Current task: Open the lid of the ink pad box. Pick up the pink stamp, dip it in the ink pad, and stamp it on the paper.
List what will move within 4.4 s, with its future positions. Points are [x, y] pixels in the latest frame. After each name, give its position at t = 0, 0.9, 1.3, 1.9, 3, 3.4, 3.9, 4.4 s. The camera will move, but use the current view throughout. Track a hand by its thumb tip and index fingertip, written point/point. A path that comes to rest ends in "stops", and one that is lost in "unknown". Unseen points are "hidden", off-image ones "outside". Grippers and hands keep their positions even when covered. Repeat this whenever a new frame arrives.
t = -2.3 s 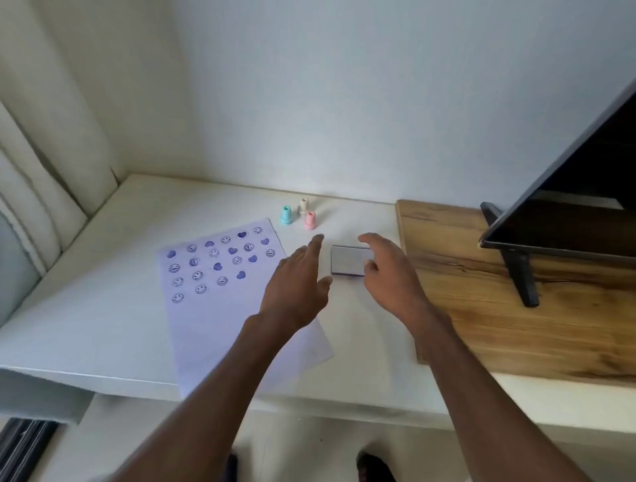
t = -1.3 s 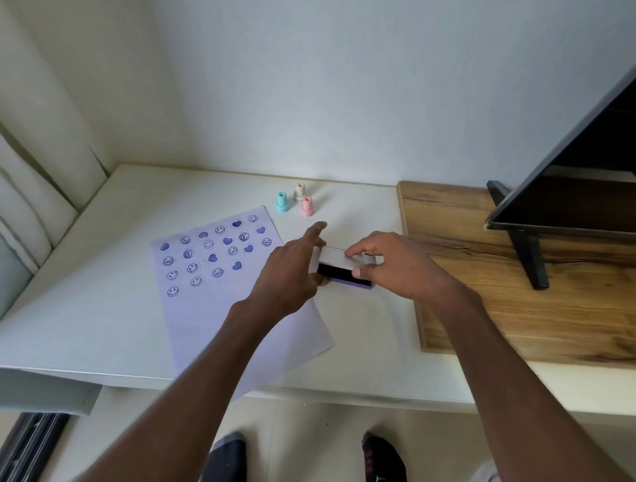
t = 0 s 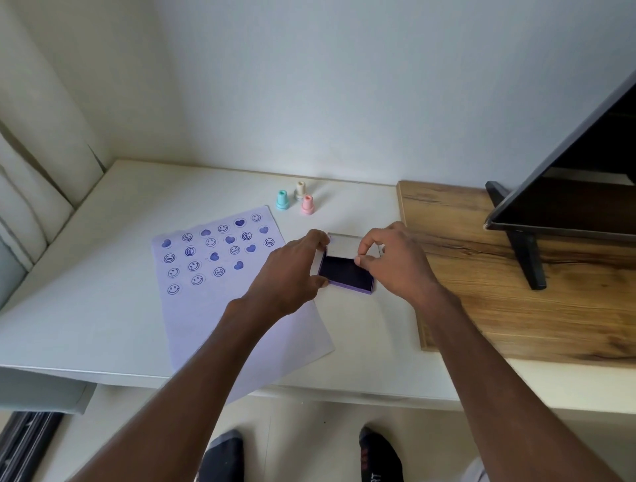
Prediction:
purple ink pad box with clear lid: [347, 268] [350, 269] [353, 269] [355, 264] [327, 270] stops
pink stamp: [307, 204] [307, 204] [307, 204] [307, 204] [307, 199] [317, 213] [321, 246] [311, 233]
pink stamp cap with yellow sticker: hidden hidden hidden hidden hidden [312, 212] [313, 245] [293, 228]
left hand: [327, 281]/[327, 243] [328, 279]/[329, 230] [353, 289]/[332, 227] [361, 287]/[326, 233] [305, 276]/[296, 242] [307, 232]/[299, 217] [298, 236]/[305, 233] [295, 236]/[297, 226]
right hand: [359, 256]/[361, 252] [372, 263]/[362, 255] [383, 255]/[371, 243] [380, 258]/[373, 247] [300, 206]/[310, 200] [325, 216]/[321, 217] [328, 240]/[318, 251] [319, 224]/[311, 238]

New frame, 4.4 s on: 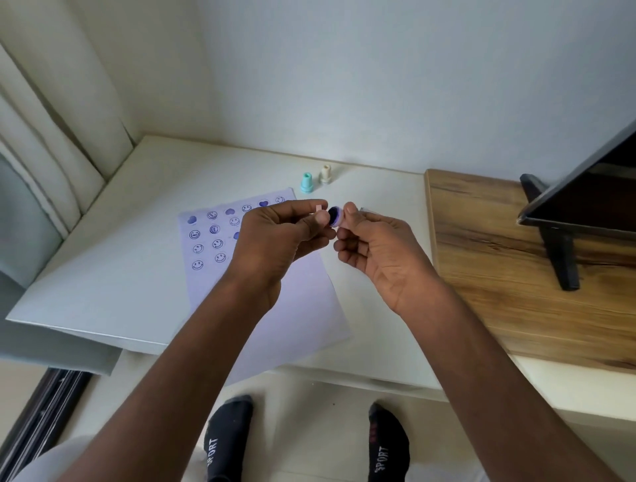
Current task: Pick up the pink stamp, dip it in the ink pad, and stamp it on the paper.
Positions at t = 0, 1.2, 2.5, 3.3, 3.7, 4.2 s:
pink stamp: [337, 217] [368, 256] [338, 183] [267, 235] [266, 237] [267, 240]
pink stamp cap with yellow sticker: [319, 211] [328, 279] [231, 272] hidden hidden hidden
left hand: [322, 219]/[323, 209] [319, 286]/[335, 261] [236, 280]/[246, 264] [193, 308]/[230, 264] [195, 317]/[234, 270] [196, 304]/[228, 269]
right hand: [345, 208]/[336, 222] [367, 253]/[369, 246] [343, 189]/[327, 187] [265, 235]/[273, 233] [266, 237]/[272, 236] [270, 238]/[273, 233]

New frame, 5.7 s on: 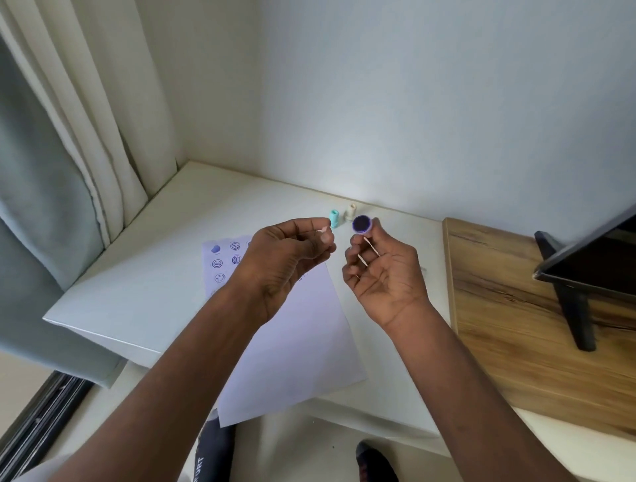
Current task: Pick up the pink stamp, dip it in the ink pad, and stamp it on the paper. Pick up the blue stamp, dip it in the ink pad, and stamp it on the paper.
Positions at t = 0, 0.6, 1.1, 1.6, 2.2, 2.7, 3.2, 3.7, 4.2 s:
pink stamp: [363, 226] [321, 234] [323, 247] [299, 234] [276, 210] stops
blue stamp: [334, 218] [334, 218] [334, 218] [334, 218] [334, 218] [335, 223] [336, 231] [341, 255] [395, 229]
pink stamp cap with yellow sticker: [324, 231] [311, 232] [315, 246] [293, 233] hidden hidden hidden hidden hidden
blue stamp cap with yellow sticker: hidden hidden hidden hidden hidden hidden [330, 227] [335, 251] hidden
left hand: [327, 242]/[327, 229] [317, 243]/[308, 234] [323, 255]/[309, 255] [269, 269]/[254, 252] [261, 309]/[242, 267] [295, 312]/[275, 267] [318, 242]/[307, 227] [339, 259]/[341, 244] [317, 249]/[317, 240]
right hand: [365, 223]/[352, 229] [331, 230]/[326, 230] [325, 247]/[319, 244] [301, 237]/[305, 237] [279, 210]/[276, 200] [328, 213]/[339, 211] [338, 233]/[335, 237] [345, 257]/[341, 260] [383, 244]/[375, 233]

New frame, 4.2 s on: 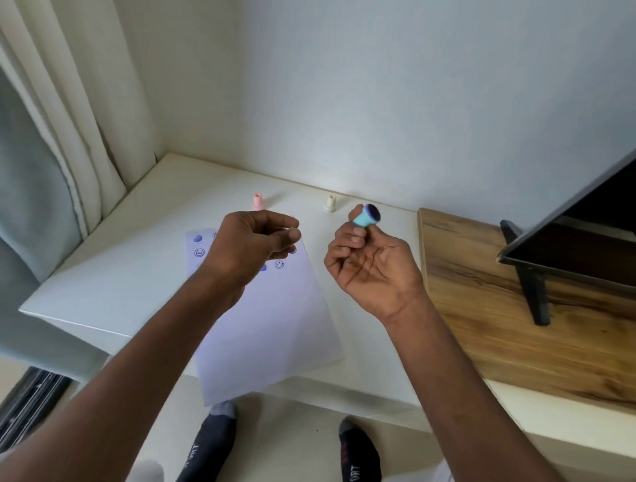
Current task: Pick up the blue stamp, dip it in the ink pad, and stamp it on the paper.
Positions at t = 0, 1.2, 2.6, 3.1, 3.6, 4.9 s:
blue stamp: [367, 216] [356, 271] [403, 202] [382, 196] [296, 252] [294, 254]
blue stamp cap with yellow sticker: hidden hidden [309, 265] hidden hidden [216, 325]
left hand: [294, 236]/[294, 227] [310, 299]/[344, 263] [307, 266]/[316, 254] [289, 272]/[294, 260] [233, 309]/[264, 274] [228, 322]/[258, 271]
right hand: [356, 230]/[348, 219] [357, 266]/[358, 258] [394, 210]/[386, 194] [386, 191]/[374, 186] [305, 244]/[303, 241] [292, 252]/[299, 248]

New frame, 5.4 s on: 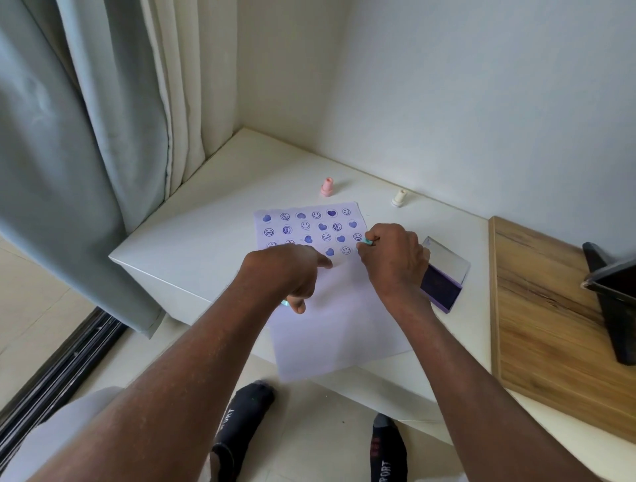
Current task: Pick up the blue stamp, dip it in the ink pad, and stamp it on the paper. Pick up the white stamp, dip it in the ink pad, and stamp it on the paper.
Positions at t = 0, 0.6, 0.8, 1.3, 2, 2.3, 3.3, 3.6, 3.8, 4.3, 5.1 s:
blue stamp: [367, 241] [375, 242] [418, 214] [482, 217] [439, 211] [414, 216] [405, 223] [401, 221] [389, 220] [363, 191] [355, 186]
blue stamp cap with yellow sticker: [285, 302] [297, 292] [321, 271] [388, 211] [402, 212] [407, 211] [405, 219] [400, 218] [388, 216] hidden hidden
left hand: [300, 302]/[331, 257] [308, 299]/[330, 261] [331, 281]/[337, 255] [388, 208]/[387, 198] [396, 217]/[398, 206] [400, 224]/[402, 209] [402, 228]/[402, 214] [402, 230]/[406, 208] [398, 232]/[399, 197] [332, 276]/[333, 229] [353, 293]/[359, 251]
right hand: [365, 241]/[369, 237] [371, 240]/[376, 237] [428, 214]/[429, 219] [478, 223]/[465, 220] [441, 214]/[428, 215] [429, 214]/[421, 215] [415, 221]/[414, 225] [408, 225]/[407, 225] [398, 224]/[386, 232] [364, 184]/[373, 182] [399, 191]/[402, 179]

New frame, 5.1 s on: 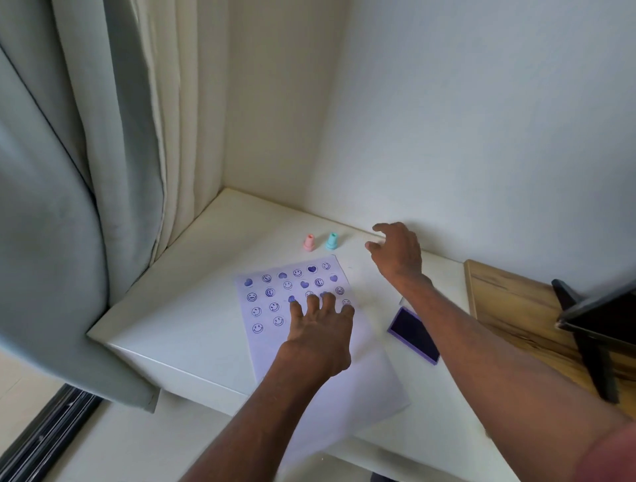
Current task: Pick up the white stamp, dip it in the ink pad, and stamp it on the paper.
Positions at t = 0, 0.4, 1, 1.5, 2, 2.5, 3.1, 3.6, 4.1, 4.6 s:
white stamp: hidden [382, 252] [426, 301] [422, 293] [467, 289] [449, 299] [430, 342] [427, 344] [424, 296] [342, 278]
white stamp cap with yellow sticker: hidden hidden [415, 297] [411, 289] [376, 337] hidden hidden hidden [329, 328] hidden
left hand: [336, 353]/[340, 308] [357, 308]/[353, 288] [429, 303]/[426, 292] [421, 297]/[414, 286] [385, 347]/[398, 311] [369, 360]/[391, 333] [364, 361]/[391, 333] [363, 362]/[389, 336] [337, 339]/[342, 325] [241, 354]/[267, 311]
right hand: [373, 244]/[376, 232] [387, 255]/[388, 251] [421, 310]/[419, 300] [424, 295]/[419, 293] [456, 288]/[436, 280] [454, 296]/[450, 297] [423, 338]/[433, 335] [421, 337]/[431, 334] [428, 294]/[425, 298] [344, 287]/[338, 286]

